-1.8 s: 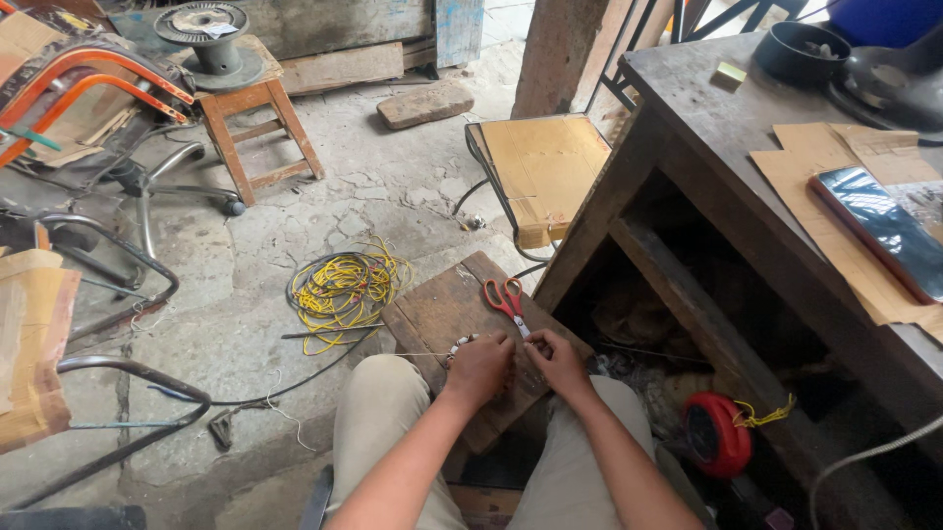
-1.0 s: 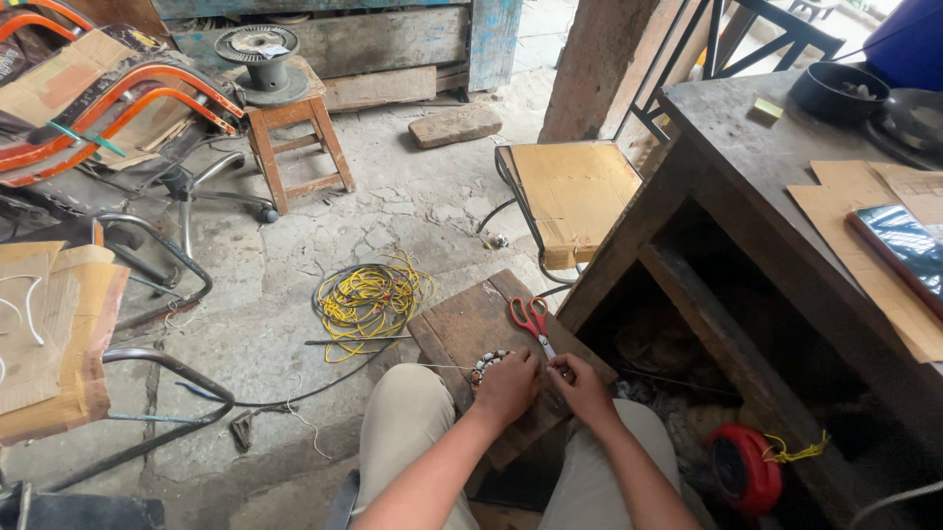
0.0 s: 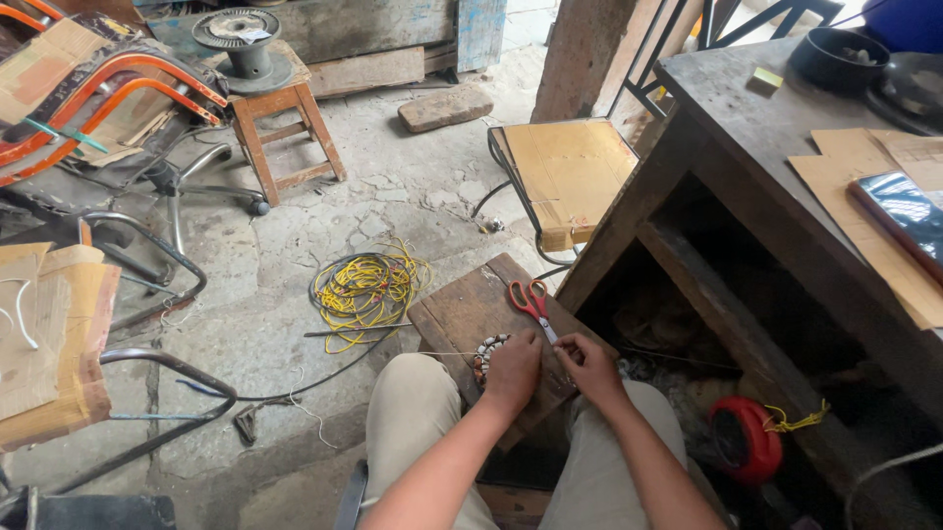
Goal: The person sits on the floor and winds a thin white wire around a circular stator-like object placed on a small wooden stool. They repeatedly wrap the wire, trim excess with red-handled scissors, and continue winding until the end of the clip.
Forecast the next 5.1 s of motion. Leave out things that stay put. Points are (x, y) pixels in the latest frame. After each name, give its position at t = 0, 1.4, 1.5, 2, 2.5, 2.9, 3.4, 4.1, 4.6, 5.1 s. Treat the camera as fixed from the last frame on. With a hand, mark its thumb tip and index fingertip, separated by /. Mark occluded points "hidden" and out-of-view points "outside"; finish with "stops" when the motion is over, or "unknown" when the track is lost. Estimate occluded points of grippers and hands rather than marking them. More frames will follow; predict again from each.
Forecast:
circular stator with copper coils: (494, 356) (490, 356) (490, 357) (494, 355) (518, 369) (509, 363) (521, 356) stops
thin white string: (548, 344) (545, 343) (550, 345) (553, 338) (543, 331) (535, 358) (524, 364) (444, 334) (463, 328) (357, 301)
left hand: (535, 354)/(535, 348) (545, 323)/(533, 351) (549, 323)/(538, 347) (547, 336)/(547, 333) (535, 301)/(556, 298) (539, 322)/(539, 349) (522, 273)/(539, 294) (261, 316)/(307, 362) (189, 268)/(177, 302) (84, 204)/(73, 247)
right hand: (557, 352)/(557, 346) (551, 360)/(548, 350) (556, 351)/(553, 344) (571, 334)/(567, 331) (548, 343)/(549, 343) (593, 341)/(583, 351) (541, 343)/(551, 359) (565, 320)/(562, 341) (807, 398)/(763, 419) (576, 378)/(567, 385)

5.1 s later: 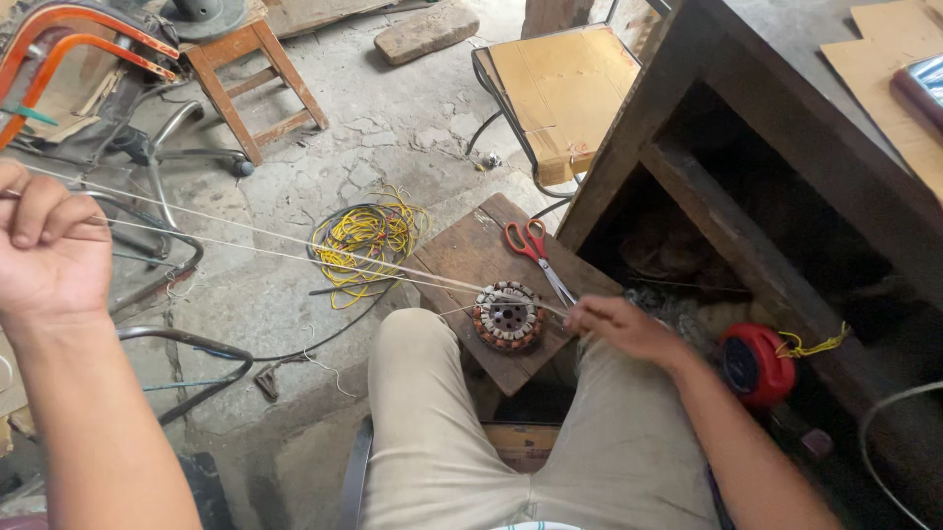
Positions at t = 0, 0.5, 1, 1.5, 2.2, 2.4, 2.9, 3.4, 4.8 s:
thin white string: (339, 255) (484, 212) (347, 319) (350, 297) (354, 265) (311, 365) stops
left hand: outside/(1, 232) outside/(23, 210) (264, 273)/(248, 270) (383, 295)/(351, 262) (366, 263)/(359, 256) (382, 277)/(373, 248) (526, 346)/(515, 331) (522, 342)/(511, 318) (511, 330)/(509, 322)
right hand: (577, 316)/(569, 323) (926, 254)/(911, 304) (592, 278)/(580, 238) (528, 347)/(520, 338) (526, 349)/(522, 342) (530, 350)/(526, 343) (536, 344)/(536, 340) (531, 348)/(530, 341) (531, 347)/(534, 295)

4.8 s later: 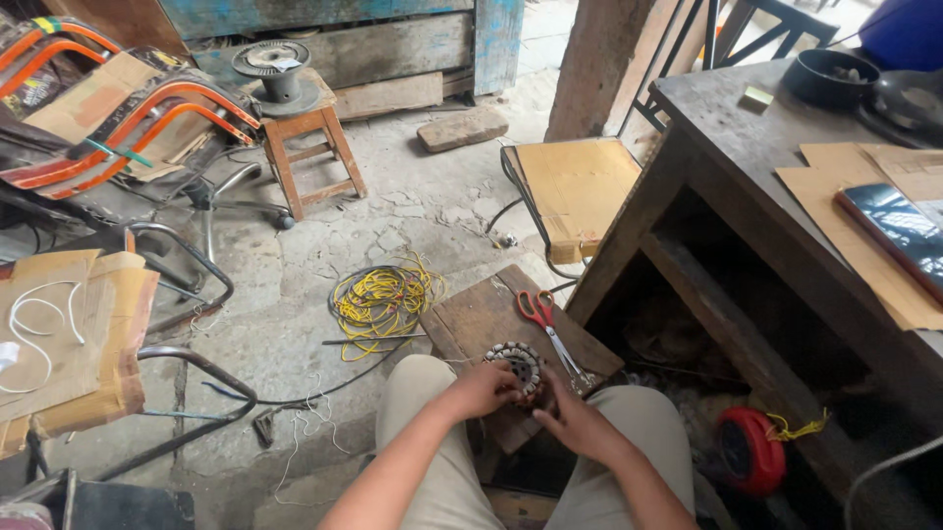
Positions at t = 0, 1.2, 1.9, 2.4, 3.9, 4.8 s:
right hand: (536, 416)/(541, 367) (534, 409)/(538, 373) (532, 425)/(536, 380) (531, 415)/(546, 358) (545, 389)/(545, 377) (541, 395)/(549, 391)

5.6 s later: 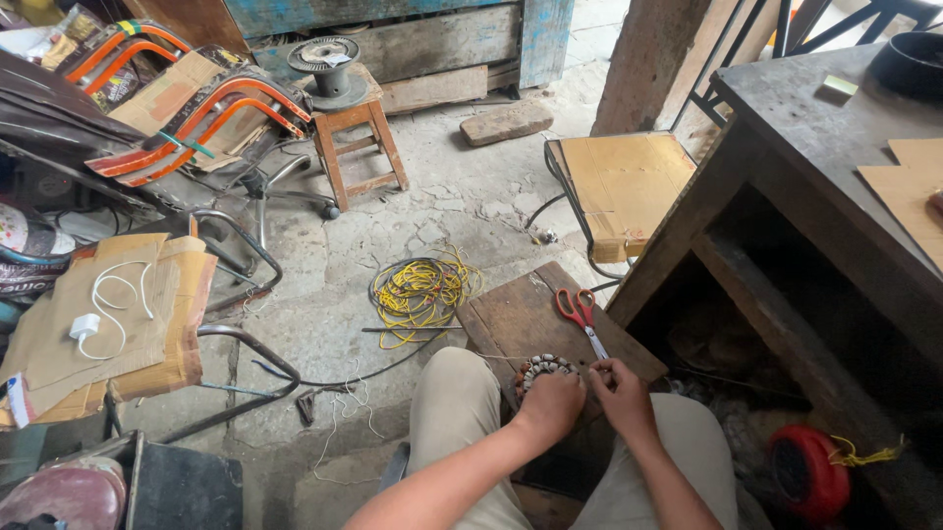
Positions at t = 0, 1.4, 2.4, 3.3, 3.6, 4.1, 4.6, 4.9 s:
left hand: (573, 400)/(572, 398) (570, 393)/(573, 386) (565, 395)/(570, 387) (572, 402)/(568, 399) (573, 392)/(564, 380) (562, 384)/(550, 374) stops
right hand: (592, 375)/(595, 370) (582, 374)/(585, 370) (582, 383)/(582, 377) (597, 374)/(596, 373) (593, 384)/(592, 382) (578, 400)/(584, 392) stops

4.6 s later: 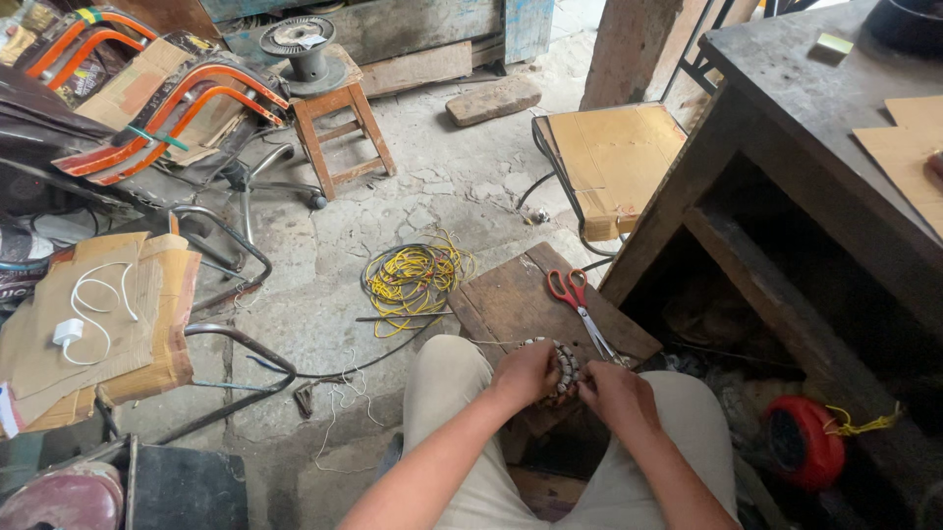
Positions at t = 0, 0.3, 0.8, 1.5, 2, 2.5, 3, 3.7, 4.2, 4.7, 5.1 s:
circular stator with copper coils: (554, 370) (555, 369) (548, 359) stops
red-handled scissors: (576, 300) (576, 300) (576, 300) (576, 300) (576, 300) (585, 288) (579, 294) (630, 340) stops
left hand: (556, 368)/(548, 359) (555, 370)/(550, 357) (551, 367)/(545, 355) (558, 362)/(560, 353) (571, 367)/(571, 359) (563, 372)/(571, 370) (559, 368)/(571, 364) (562, 370)/(568, 364) stops
right hand: (579, 386)/(586, 379) (578, 385)/(585, 380) (566, 372)/(581, 371) (593, 344)/(597, 341) (596, 359)/(595, 329) (588, 342)/(601, 319) (588, 338)/(591, 329) (593, 365)/(591, 357) stops

